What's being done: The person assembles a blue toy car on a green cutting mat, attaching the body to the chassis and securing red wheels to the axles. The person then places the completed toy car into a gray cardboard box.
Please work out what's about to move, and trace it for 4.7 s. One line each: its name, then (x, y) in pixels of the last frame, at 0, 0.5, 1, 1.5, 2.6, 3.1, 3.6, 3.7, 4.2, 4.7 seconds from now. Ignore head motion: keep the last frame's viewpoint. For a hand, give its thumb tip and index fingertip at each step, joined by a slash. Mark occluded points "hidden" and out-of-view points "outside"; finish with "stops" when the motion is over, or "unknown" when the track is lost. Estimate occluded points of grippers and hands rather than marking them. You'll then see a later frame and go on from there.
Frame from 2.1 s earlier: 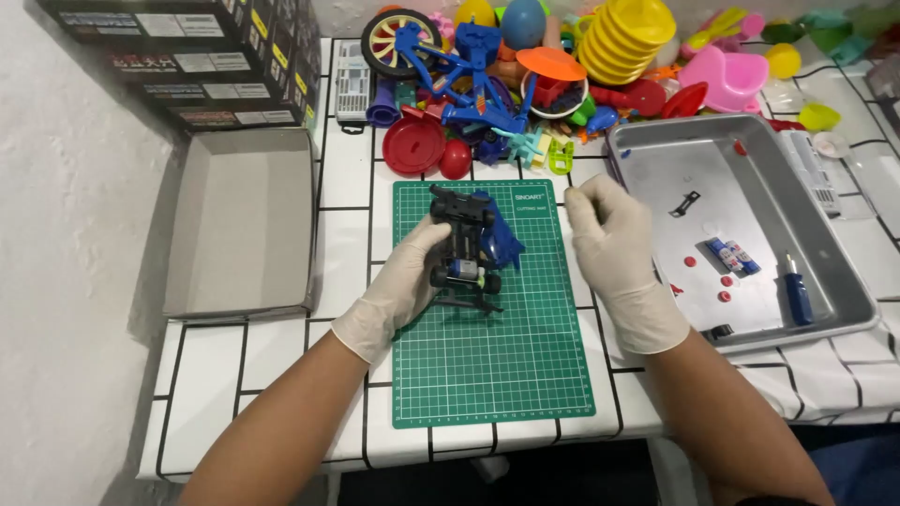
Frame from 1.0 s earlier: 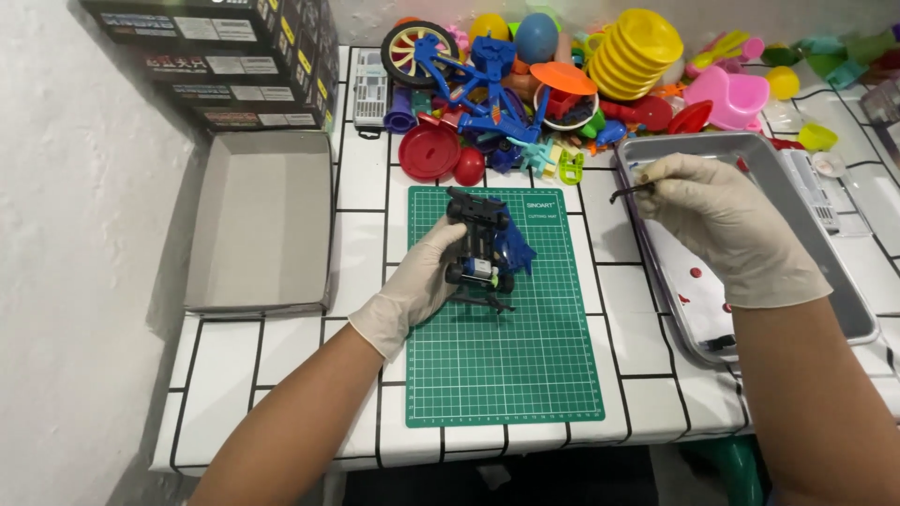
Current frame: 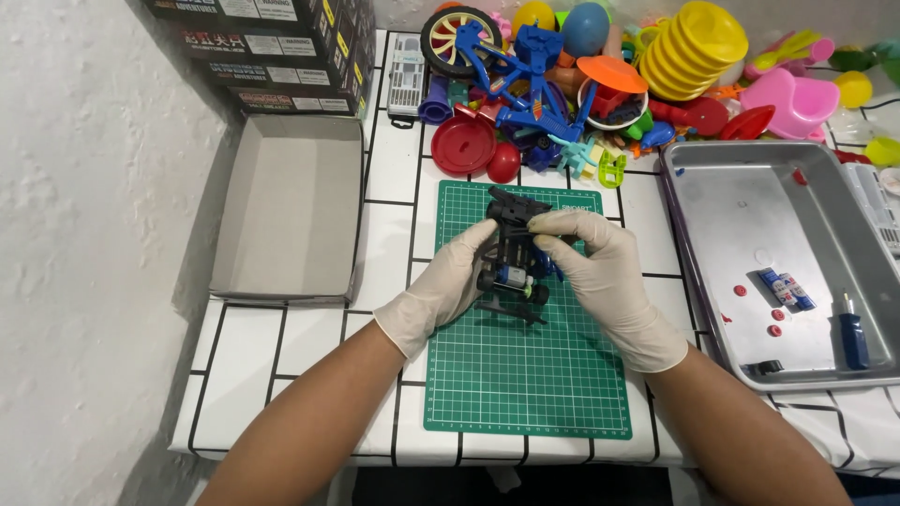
black toy car chassis: (515, 259) (513, 257) (513, 256) (513, 257) (515, 263) (508, 256) (479, 231) (479, 231) (473, 226) (473, 224)
left hand: (502, 228)/(518, 226) (505, 224)/(520, 218) (515, 236)/(521, 211) (519, 237)/(519, 208) (524, 243)/(521, 210) (512, 240)/(512, 213) (476, 211)/(475, 194) (476, 212)/(475, 193) (471, 207)/(472, 186) (467, 204)/(469, 187)
right hand: (531, 239)/(532, 226) (530, 240)/(530, 228) (533, 250)/(527, 237) (546, 233)/(535, 244) (537, 249)/(533, 255) (561, 240)/(550, 228) (522, 298)/(518, 269) (521, 295)/(515, 267) (512, 280)/(514, 271) (516, 268)/(511, 259)

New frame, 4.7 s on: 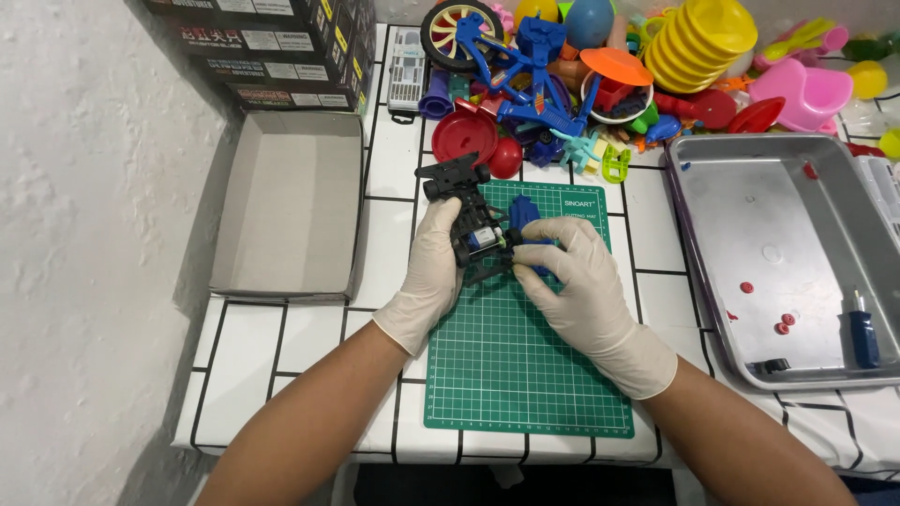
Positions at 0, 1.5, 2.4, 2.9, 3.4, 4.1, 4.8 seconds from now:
black toy car chassis: (474, 221) (509, 252) (478, 226) (472, 223) (472, 224) (498, 246) (498, 254)
blue toy car body: (529, 232) (529, 232) (539, 239) (537, 246) (541, 246) (574, 207) (533, 238)
left hand: (468, 200)/(470, 183) (505, 233)/(514, 222) (470, 209)/(477, 199) (459, 199)/(470, 202) (463, 200)/(474, 204) (493, 221)/(505, 219) (499, 219)/(520, 221)
right hand: (518, 265)/(512, 256) (551, 260)/(519, 223) (548, 277)/(527, 205) (530, 291)/(507, 208) (527, 287)/(512, 201) (540, 259)/(551, 179) (506, 294)/(516, 207)

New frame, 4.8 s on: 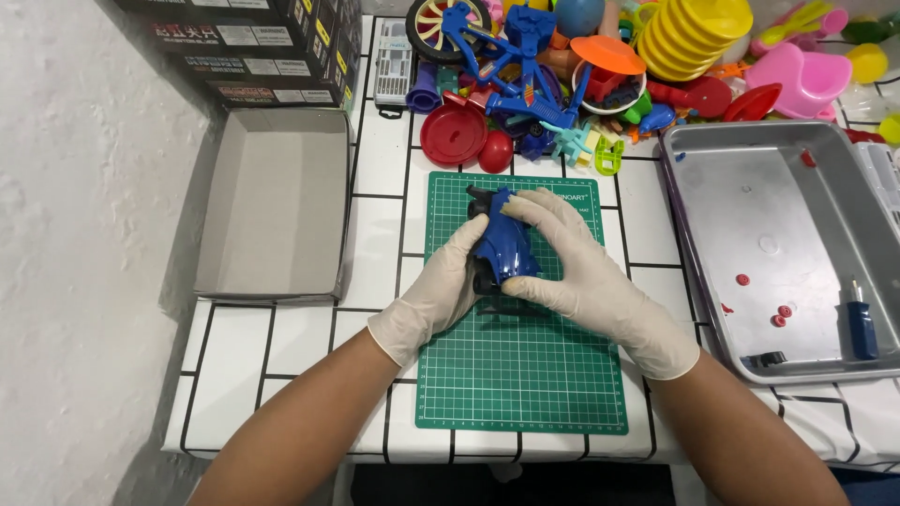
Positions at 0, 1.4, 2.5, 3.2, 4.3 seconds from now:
black toy car chassis: (488, 252) (489, 254) (490, 254) (499, 246) (488, 232)
left hand: (487, 216)/(510, 216) (505, 230)/(509, 227) (508, 234)/(510, 228) (514, 243)/(512, 225) (510, 236)/(502, 199)
right hand: (495, 292)/(504, 203) (510, 305)/(499, 212) (514, 289)/(499, 213) (521, 274)/(530, 173) (508, 285)/(493, 206)

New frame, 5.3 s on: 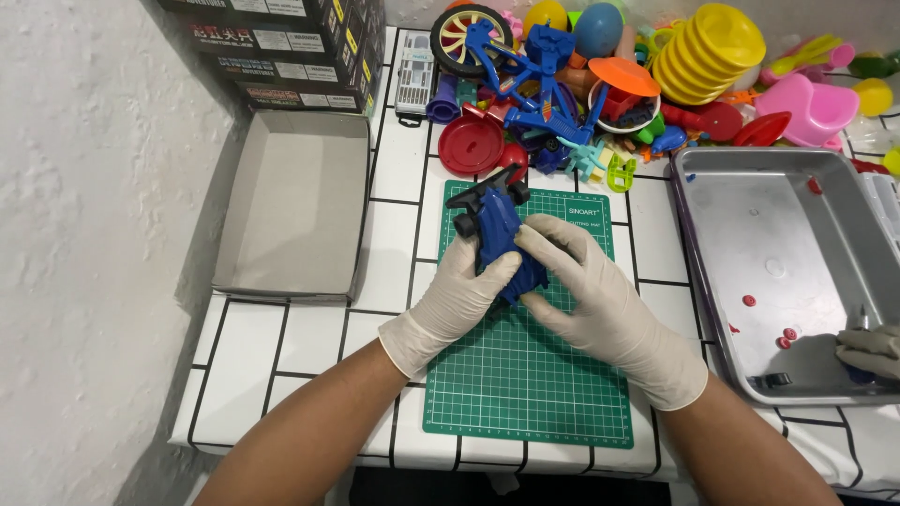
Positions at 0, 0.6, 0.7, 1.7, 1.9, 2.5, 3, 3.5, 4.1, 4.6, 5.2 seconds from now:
black toy car chassis: (502, 240) (502, 240) (501, 240) (494, 243) (493, 244) (493, 244) (496, 243) (506, 251) (508, 251) (513, 246) (488, 227)
blue toy car body: (506, 243) (504, 243) (504, 243) (495, 236) (495, 237) (494, 239) (499, 238) (507, 243) (509, 242) (515, 240) (490, 221)
left hand: (523, 248)/(516, 209) (527, 252)/(518, 213) (527, 252)/(518, 214) (504, 224)/(506, 213) (502, 229)/(502, 216) (499, 230)/(500, 215) (508, 228)/(507, 218) (523, 235)/(521, 231) (526, 239)/(526, 231) (541, 257)/(533, 233) (518, 227)/(507, 218)
right hand: (525, 293)/(515, 226) (518, 290)/(515, 232) (518, 290)/(516, 233) (519, 298)/(514, 229) (523, 286)/(513, 237) (526, 287)/(513, 241) (560, 246)/(549, 217) (519, 271)/(524, 255) (515, 272)/(521, 258) (517, 275)/(521, 256) (592, 239)/(578, 224)

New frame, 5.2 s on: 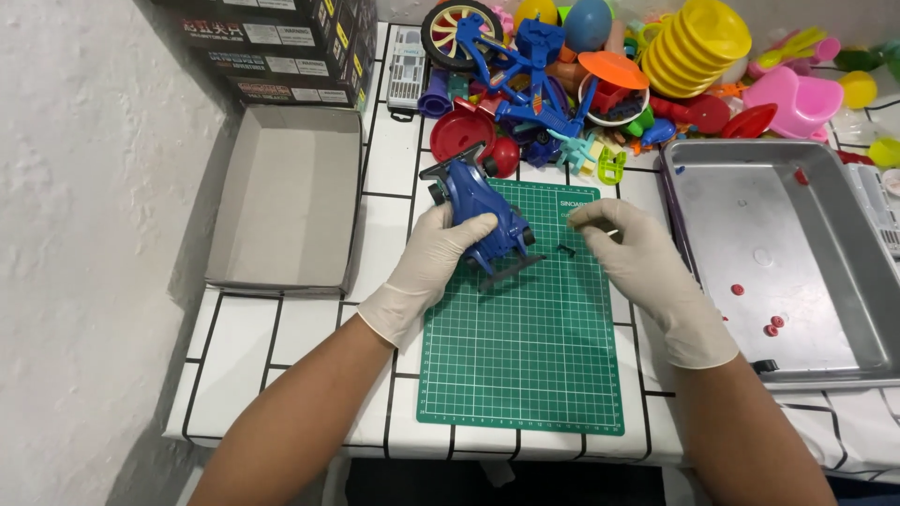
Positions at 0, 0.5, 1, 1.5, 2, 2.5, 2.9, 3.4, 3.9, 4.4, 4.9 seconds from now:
black toy car chassis: (480, 218) (477, 218) (475, 220) (476, 220) (467, 214) (461, 211) stops
blue toy car body: (481, 212) (478, 213) (477, 215) (478, 215) (468, 208) (462, 204) (461, 206) (461, 208) stops
small black body latch: (565, 250) (567, 247) (565, 248) (566, 247) (530, 252) (506, 254) (499, 252) (496, 249) (496, 244) (493, 246) hidden
left hand: (508, 217)/(499, 209) (507, 214)/(494, 210) (502, 209)/(492, 207) (504, 208)/(493, 204) (495, 200)/(482, 193) (488, 195)/(476, 191) (484, 195)/(471, 195) (488, 192)/(474, 191) (484, 193)/(470, 191) (481, 198)/(468, 201) (482, 199)/(469, 202)
right hand: (583, 229)/(569, 214) (579, 258)/(567, 244) (571, 256)/(562, 244) (570, 255)/(560, 245) (539, 261)/(531, 251) (514, 264)/(511, 252) (513, 257)/(504, 243) (509, 254)/(501, 243) (507, 251)/(504, 244) (498, 259)/(496, 256) (505, 239)/(501, 251)

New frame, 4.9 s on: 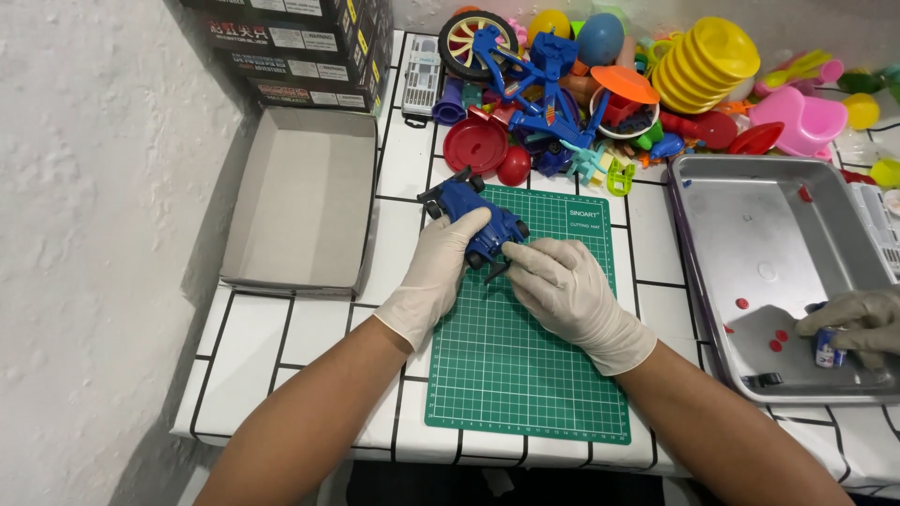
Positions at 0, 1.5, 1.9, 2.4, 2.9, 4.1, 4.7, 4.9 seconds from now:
black toy car chassis: (474, 225) (483, 238) (490, 238) (494, 235) (503, 237) (495, 236) (497, 226) (499, 228)
blue toy car body: (477, 221) (489, 233) (496, 233) (500, 229) (507, 233) (501, 232) (500, 222) (502, 224)
left hand: (499, 207)/(484, 210) (511, 213)/(492, 219) (513, 216)/(500, 226) (517, 218)/(510, 225) (529, 224)/(518, 232) (516, 219)/(507, 227) (526, 221)/(512, 216) (529, 225)/(513, 220)
right hand: (522, 247)/(518, 258) (514, 244)/(524, 240) (515, 252)/(521, 248) (518, 259)/(518, 255) (521, 270)/(517, 267) (517, 270)/(524, 249) (519, 269)/(534, 218) (511, 270)/(523, 219)

